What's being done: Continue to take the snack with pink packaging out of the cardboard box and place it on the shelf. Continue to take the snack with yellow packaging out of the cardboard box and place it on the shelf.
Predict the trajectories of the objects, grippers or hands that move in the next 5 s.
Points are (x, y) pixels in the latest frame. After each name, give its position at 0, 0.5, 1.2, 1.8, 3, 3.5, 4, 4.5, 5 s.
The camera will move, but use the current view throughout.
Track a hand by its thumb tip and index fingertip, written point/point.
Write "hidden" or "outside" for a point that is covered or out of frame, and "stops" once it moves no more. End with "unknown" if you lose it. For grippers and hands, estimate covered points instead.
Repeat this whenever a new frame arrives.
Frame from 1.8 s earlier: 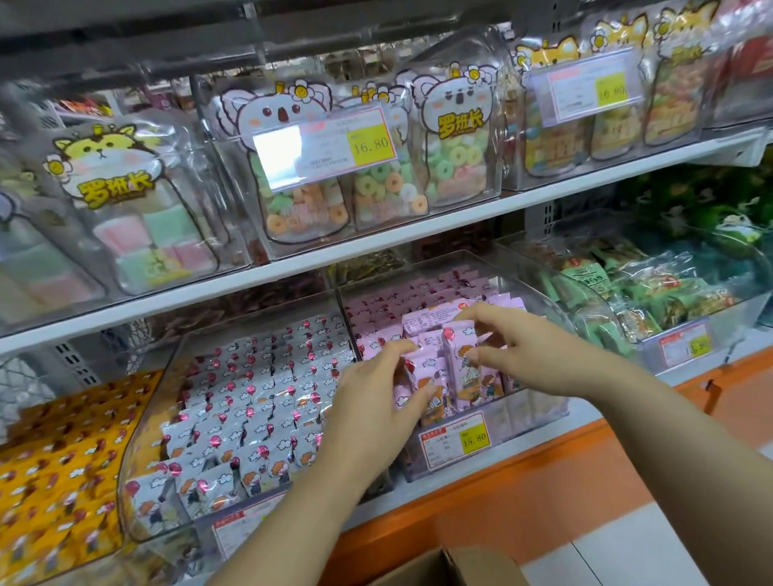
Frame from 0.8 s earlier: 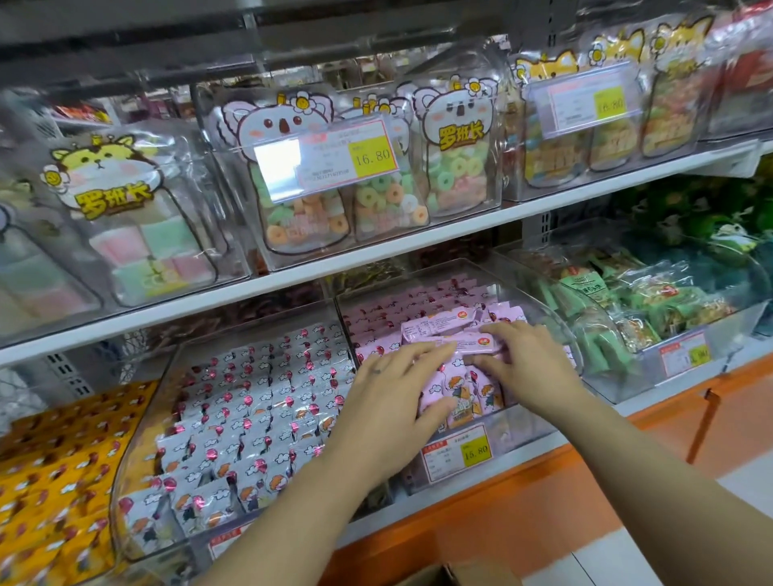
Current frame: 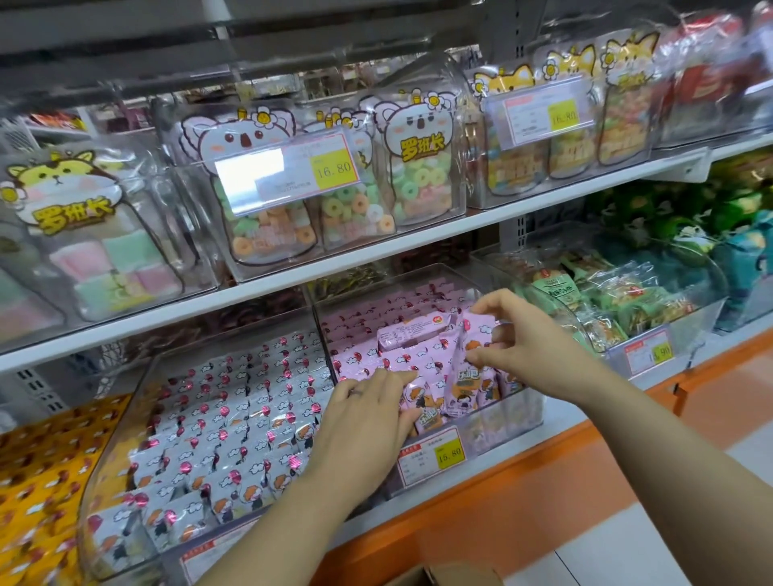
pink snack packet: (469, 360) (443, 386) (438, 391) (438, 391) (438, 391) hidden hidden hidden hidden
pink snack packet: (414, 330) (414, 330) (450, 313) (485, 356) (424, 418) hidden hidden hidden hidden
left hand: (423, 395)/(415, 357) (437, 374)/(445, 374) (435, 373)/(446, 344) (444, 398)/(451, 353) (324, 579)/(341, 533) outside outside outside outside
right hand: (463, 354)/(468, 317) (440, 363)/(424, 331) (469, 319)/(465, 296) (483, 353)/(480, 310) (388, 580)/(365, 521) outside outside outside outside

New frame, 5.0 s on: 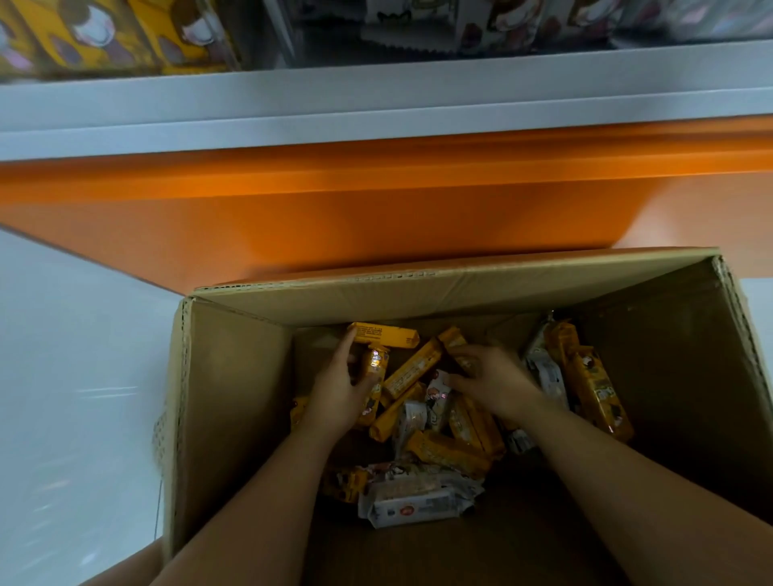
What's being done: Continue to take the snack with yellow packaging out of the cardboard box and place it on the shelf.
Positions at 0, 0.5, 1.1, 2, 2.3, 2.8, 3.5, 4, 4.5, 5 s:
yellow snack packet: (371, 381) (380, 375) (375, 376) (362, 368) (369, 375) (372, 376) (371, 374) (372, 370) (349, 431) hidden
yellow snack packet: (384, 335) (384, 335) (384, 335) (384, 335) (392, 330) (396, 334) (397, 331) (407, 327) (461, 299) hidden
yellow snack packet: (457, 347) (480, 357) (433, 392) (410, 376) (415, 379) (415, 380) (418, 377) (422, 377) (496, 436) hidden
yellow snack packet: (412, 369) (412, 369) (412, 369) (418, 352) (411, 357) (409, 363) (411, 357) (418, 355) (500, 405) hidden
left hand: (378, 370)/(353, 321) (381, 376)/(359, 318) (370, 376)/(363, 334) (369, 382)/(334, 331) (385, 383)/(349, 322) (397, 394)/(359, 326) (395, 383)/(364, 323) (400, 378)/(369, 318) (436, 460)/(366, 254) unknown
right hand: (444, 373)/(442, 343) (470, 352)/(476, 324) (440, 382)/(436, 371) (418, 358)/(441, 319) (407, 390)/(423, 318) (412, 384)/(421, 323) (413, 373)/(425, 322) (421, 365)/(436, 312) (496, 453)/(579, 286) unknown

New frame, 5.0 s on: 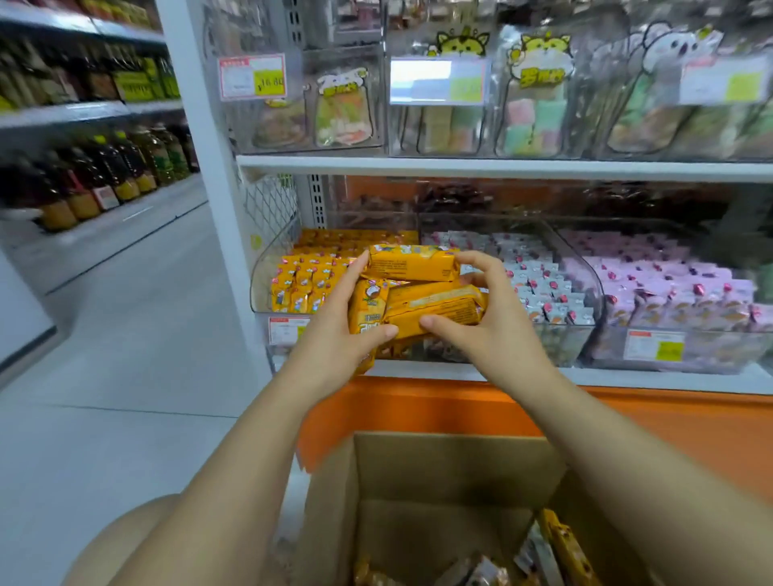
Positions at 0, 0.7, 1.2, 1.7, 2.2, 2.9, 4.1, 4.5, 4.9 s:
yellow snack packet: (366, 317) (319, 248) (292, 265) (308, 265) (311, 291) hidden hidden hidden hidden
yellow snack packet: (412, 262) (344, 215) (336, 234) stops
yellow snack packet: (429, 314) (359, 242) (348, 254) (341, 270) (343, 296) stops
yellow snack packet: (423, 294) (354, 231) (338, 243) (338, 243) (338, 243) (325, 245) (341, 263) (340, 257) (301, 239)
left hand: (396, 326)/(369, 248) (335, 248)/(312, 207) (302, 263)/(298, 238) (299, 264)/(285, 262) (318, 294)/(323, 286) (274, 225)/(286, 228) (308, 297)/(315, 271) (307, 294)/(307, 260) (275, 242)/(265, 222)
right hand: (421, 316)/(451, 255) (352, 243)/(375, 202) (342, 232)/(358, 221) (337, 270)/(340, 236) (330, 288)/(332, 270) (351, 254)/(328, 232) (351, 253)/(344, 248) (351, 264)/(348, 247) (319, 224)/(324, 221)

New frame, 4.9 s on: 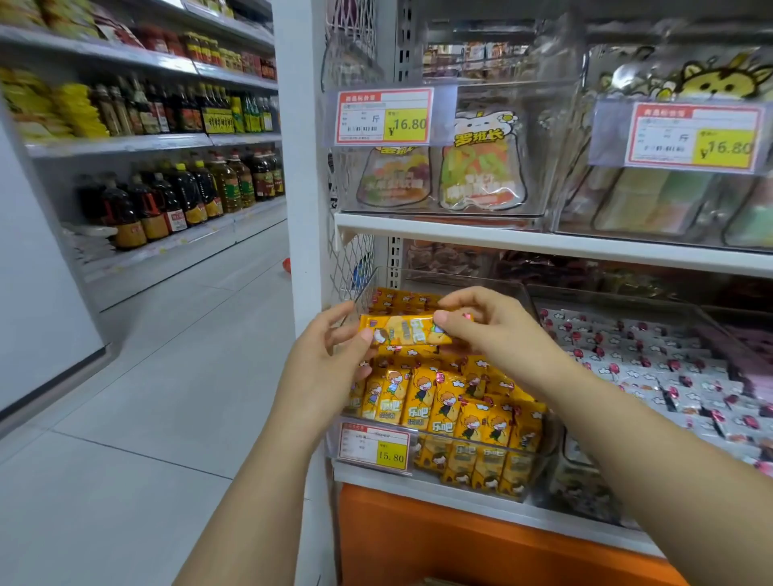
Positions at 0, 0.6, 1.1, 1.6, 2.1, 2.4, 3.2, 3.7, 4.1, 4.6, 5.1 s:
yellow snack packet: (442, 317) (442, 317) (429, 323) (393, 322) (390, 325) (394, 340) (381, 372) (376, 371) (374, 390) stops
yellow snack packet: (406, 330) (366, 388) (354, 393) hidden hidden hidden hidden hidden hidden hidden hidden
left hand: (368, 326)/(355, 296) (343, 366)/(350, 357) (334, 359)/(344, 355) (353, 342)/(357, 324) (374, 349)/(369, 323) (363, 383)/(360, 351) (339, 364)/(343, 365) (318, 328)/(322, 325) (339, 345)/(339, 336) (354, 370)/(354, 363) (446, 486)/(462, 463)
right hand: (432, 311)/(434, 304) (360, 380)/(368, 365) (450, 337)/(437, 299) (403, 334)/(394, 307) (394, 326)/(400, 283) (394, 333)/(398, 307) (379, 366)/(380, 326) (378, 355)/(370, 326) (369, 386)/(367, 347) (392, 377)/(370, 347) (508, 550)/(486, 517)

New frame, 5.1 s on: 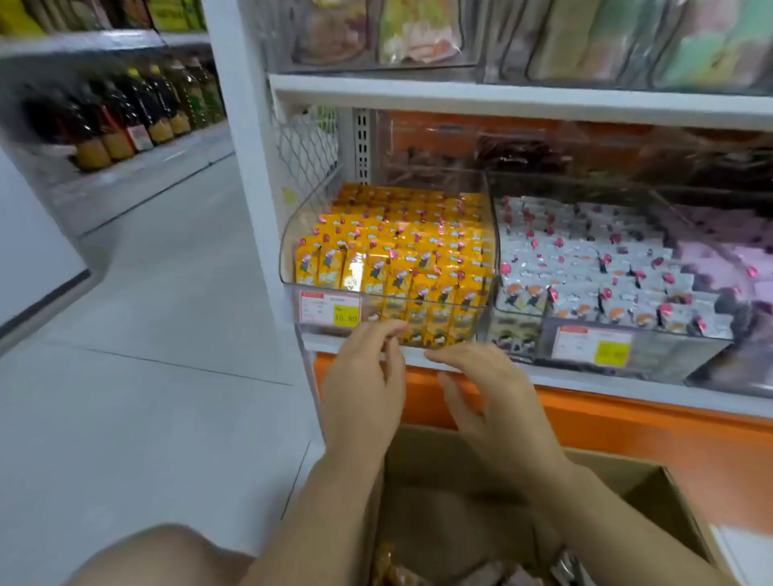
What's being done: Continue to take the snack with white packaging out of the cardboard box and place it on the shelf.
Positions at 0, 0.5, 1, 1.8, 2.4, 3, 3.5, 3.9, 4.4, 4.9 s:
white snack packet: hidden hidden hidden (439, 542) (439, 544) (442, 521) (485, 550) (489, 555) (520, 529) (628, 458)
white snack packet: hidden hidden hidden outside outside (512, 541) (510, 537) (505, 529) (542, 504) (663, 414)
white snack packet: hidden outside outside outside outside (525, 572) (516, 584) (515, 580) (557, 566) (686, 514)
white snack packet: hidden hidden (514, 501) (514, 501) (514, 501) (514, 501) (500, 505) (500, 507) (551, 522) (729, 513)
left hand: (391, 336)/(405, 318) (459, 491)/(465, 474) outside (442, 521)/(432, 510) (441, 522)/(429, 506) (440, 502)/(433, 491) (477, 536)/(457, 518) (492, 547)/(469, 525) (531, 527)/(500, 482) (640, 466)/(597, 383)
right hand: (438, 376)/(422, 354) (570, 540)/(557, 487) outside/(500, 569) outside outside (524, 563)/(520, 551) (510, 558)/(513, 550) (503, 537)/(508, 530) (538, 518)/(544, 504) (661, 458)/(659, 417)

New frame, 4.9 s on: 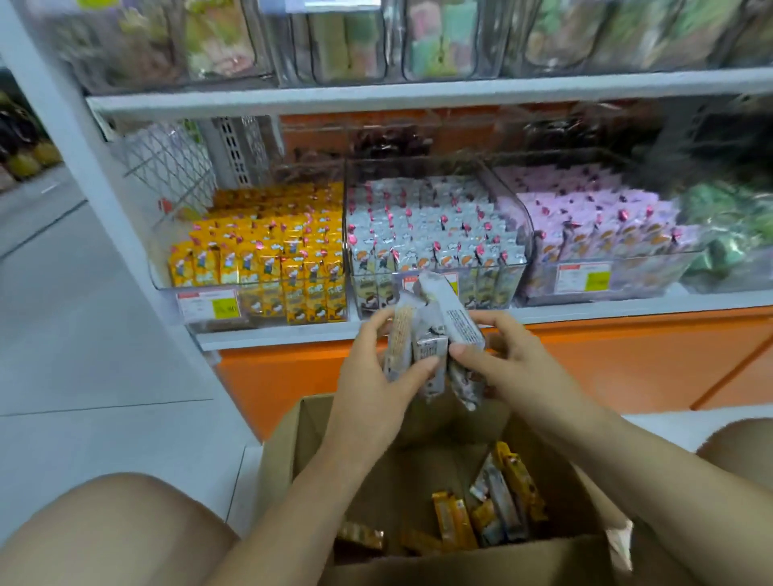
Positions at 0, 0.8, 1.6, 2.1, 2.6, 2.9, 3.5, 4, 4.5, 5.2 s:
white snack packet: (429, 350) (439, 197) (347, 207) (347, 219) (352, 222) (364, 229) (362, 264) hidden hidden hidden
white snack packet: (452, 314) (463, 171) (432, 217) (398, 226) (392, 232) (393, 234) (385, 262) hidden hidden hidden
white snack packet: (465, 377) hidden hidden hidden hidden hidden (453, 222) (448, 209) (438, 197) (446, 212)
white snack packet: (397, 341) (423, 156) hidden hidden hidden hidden (445, 206) hidden hidden hidden
left hand: (437, 354)/(402, 302) (437, 191)/(418, 160) (352, 212)/(329, 159) (349, 212)/(342, 198) (356, 218)/(350, 178) (365, 219)/(372, 185) (366, 259)/(369, 239) (386, 255)/(396, 244) (387, 247)/(397, 227) (409, 229)/(417, 212)
right hand: (451, 345)/(453, 318) (462, 181)/(465, 166) (426, 206)/(435, 194) (382, 212)/(392, 188) (374, 223)/(402, 218) (381, 234)/(401, 224) (373, 251)/(375, 223) (456, 216)/(455, 196) (449, 199)/(444, 206) (450, 217)/(455, 189)

